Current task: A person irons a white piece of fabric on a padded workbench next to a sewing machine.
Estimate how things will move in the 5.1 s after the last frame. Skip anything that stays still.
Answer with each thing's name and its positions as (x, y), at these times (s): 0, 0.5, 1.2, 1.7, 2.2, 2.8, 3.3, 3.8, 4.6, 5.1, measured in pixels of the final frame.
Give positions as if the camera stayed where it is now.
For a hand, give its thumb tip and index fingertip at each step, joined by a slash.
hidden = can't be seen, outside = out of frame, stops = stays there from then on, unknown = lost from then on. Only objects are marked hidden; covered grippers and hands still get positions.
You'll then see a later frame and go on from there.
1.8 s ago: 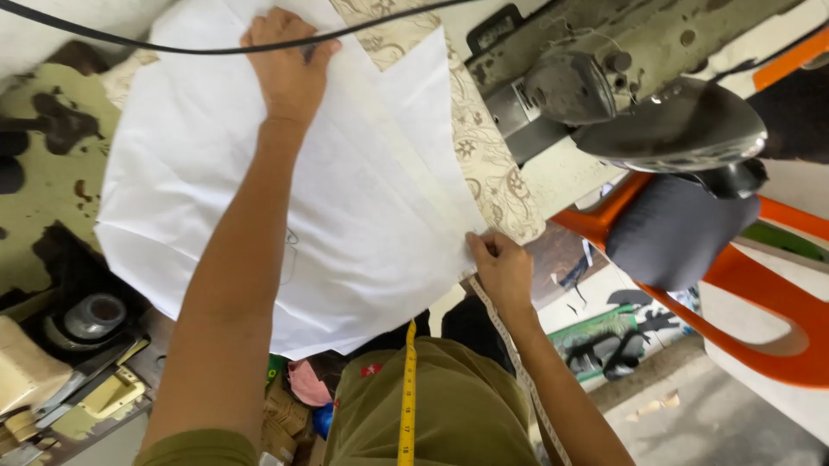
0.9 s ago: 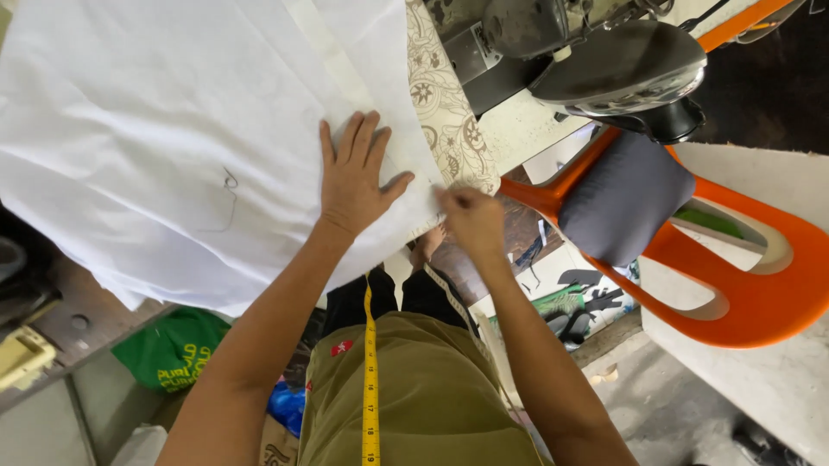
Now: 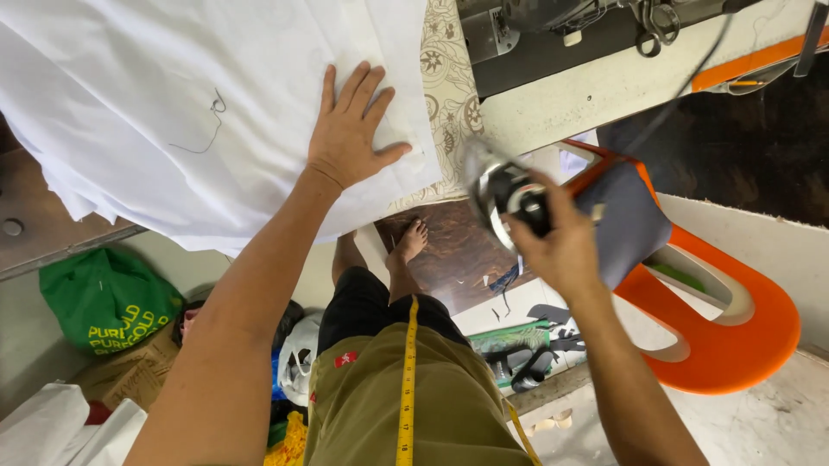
chrome clothes iron with black handle: (508, 201) (438, 205) (424, 168) (424, 157) (401, 104) (406, 125) (375, 30) (417, 147) (398, 99) (378, 46)
left hand: (411, 144)/(390, 90) (402, 128)/(389, 88) (375, 64)/(365, 27) outside outside outside unknown
right hand: (511, 223)/(534, 174) (433, 214)/(461, 172) (415, 183)/(450, 149) (417, 174)/(449, 138) (393, 114)/(427, 80) (401, 140)/(434, 104) (361, 22)/outside (410, 164)/(442, 132) (391, 105)/(422, 70) (367, 47)/(399, 14)

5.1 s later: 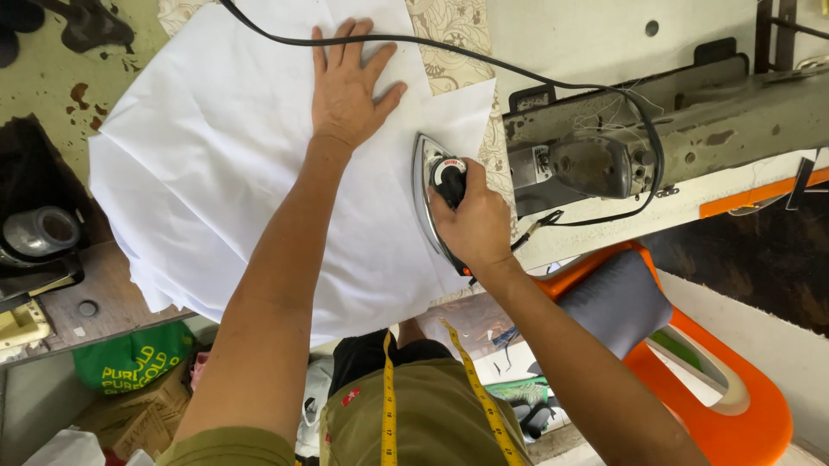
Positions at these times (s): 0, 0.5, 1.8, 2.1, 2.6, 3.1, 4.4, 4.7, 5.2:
chrome clothes iron with black handle: (443, 192) (434, 159) (411, 92) (407, 71) (404, 74) (475, 271) (459, 261) stops
left hand: (404, 84)/(393, 47) (394, 73)/(391, 44) (337, 101)/(337, 77) (336, 141)/(323, 113) (343, 139)/(324, 111) (408, 122)/(398, 93) stops
right hand: (434, 192)/(462, 165) (423, 155)/(455, 129) (399, 72)/(431, 68) (394, 53)/(423, 47) (390, 35)/(413, 24) (462, 274)/(493, 242) (450, 266)/(482, 239) stops

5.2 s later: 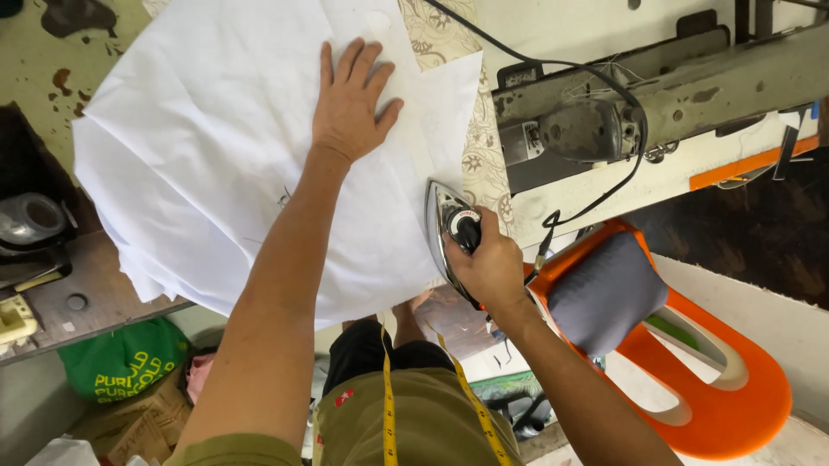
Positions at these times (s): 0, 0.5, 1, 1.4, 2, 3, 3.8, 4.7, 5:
chrome clothes iron with black handle: (456, 234) (446, 205) (438, 178) (430, 150) (455, 238) (432, 157) (417, 111) (402, 72) (396, 54)
left hand: (401, 101)/(389, 65) (400, 101)/(389, 65) (392, 68)/(383, 35) (387, 62)/(379, 29) (389, 64)/(380, 30) (388, 61)/(380, 29) (379, 54)/(376, 26) (345, 49)/(357, 12) (327, 84)/(323, 58)
right hand: (447, 239)/(477, 211) (439, 204)/(465, 178) (430, 175)/(457, 152) (422, 145)/(451, 124) (448, 246)/(476, 217) (422, 150)/(451, 129) (406, 96)/(435, 82) (390, 51)/(420, 44) (382, 33)/(415, 32)

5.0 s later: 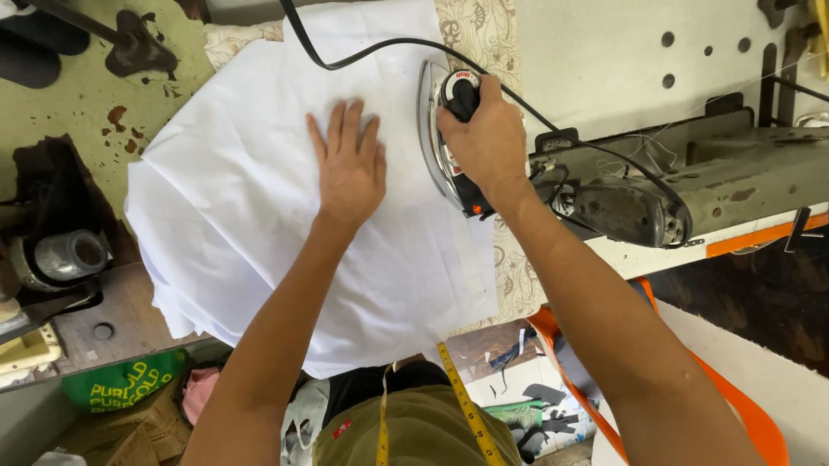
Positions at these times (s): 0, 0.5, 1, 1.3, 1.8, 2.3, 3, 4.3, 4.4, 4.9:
chrome clothes iron with black handle: (452, 127) (451, 114) (458, 160) (451, 138) (448, 120) (459, 167) (473, 242) (484, 278) (484, 280) (488, 295)
left hand: (379, 144)/(378, 120) (376, 165)/(364, 133) (375, 163)/(363, 134) (393, 140)/(387, 110) (400, 133)/(401, 98) (411, 125)/(427, 92) (418, 124)/(432, 94) (427, 125)/(430, 100) stops
right hand: (443, 108)/(473, 108) (442, 91)/(472, 89) (449, 139)/(477, 133) (445, 117)/(472, 113) (440, 98)/(469, 92) (450, 152)/(479, 142) (464, 239)/(492, 219) (478, 289)/(506, 263) (478, 290)/(505, 264) (480, 299)/(509, 276)

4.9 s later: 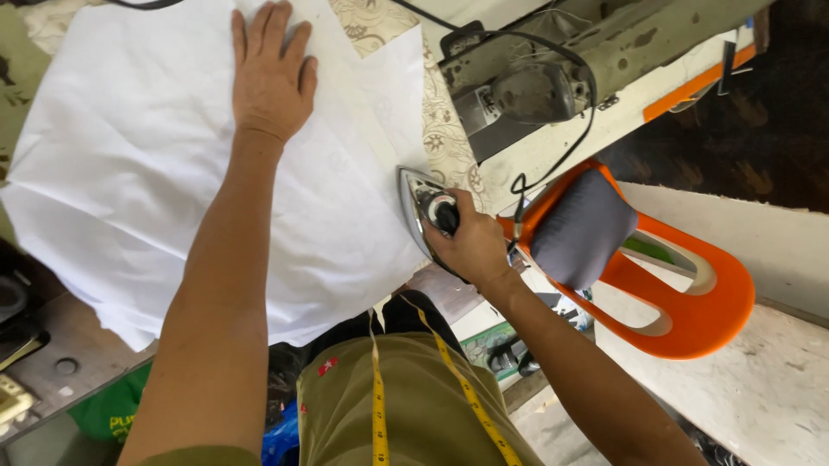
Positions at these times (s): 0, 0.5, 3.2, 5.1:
chrome clothes iron with black handle: (433, 217) (430, 214) (522, 186) (427, 193)
white interfacing strip: hidden hidden outside (345, 94)
left hand: (314, 57)/(307, 25) (313, 57)/(306, 26) (457, 225)/(439, 171) (349, 77)/(339, 71)
right hand: (426, 225)/(449, 194) (426, 224)/(448, 191) outside (423, 192)/(438, 157)

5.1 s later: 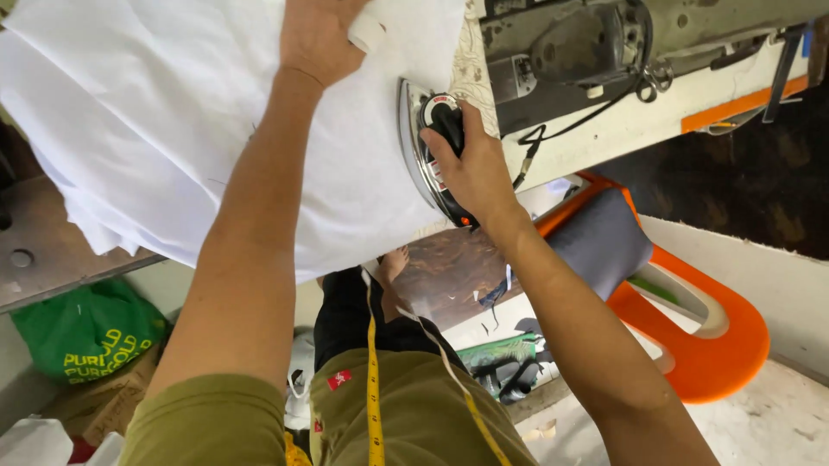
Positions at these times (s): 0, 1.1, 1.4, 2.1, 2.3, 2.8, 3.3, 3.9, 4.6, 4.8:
chrome clothes iron with black handle: (434, 145) (426, 121) (410, 74) outside outside outside outside (385, 15) stops
white interfacing strip: (367, 31) outside outside outside outside outside outside (300, 71) (316, 77) (356, 101)
left hand: (374, 12)/(365, 5) outside outside outside outside outside outside (292, 82)/(279, 104) (312, 112)/(314, 136) (356, 164)/(352, 191)
right hand: (429, 137)/(452, 110) (419, 115)/(450, 87) (403, 54)/(434, 37) outside outside outside outside outside outside outside

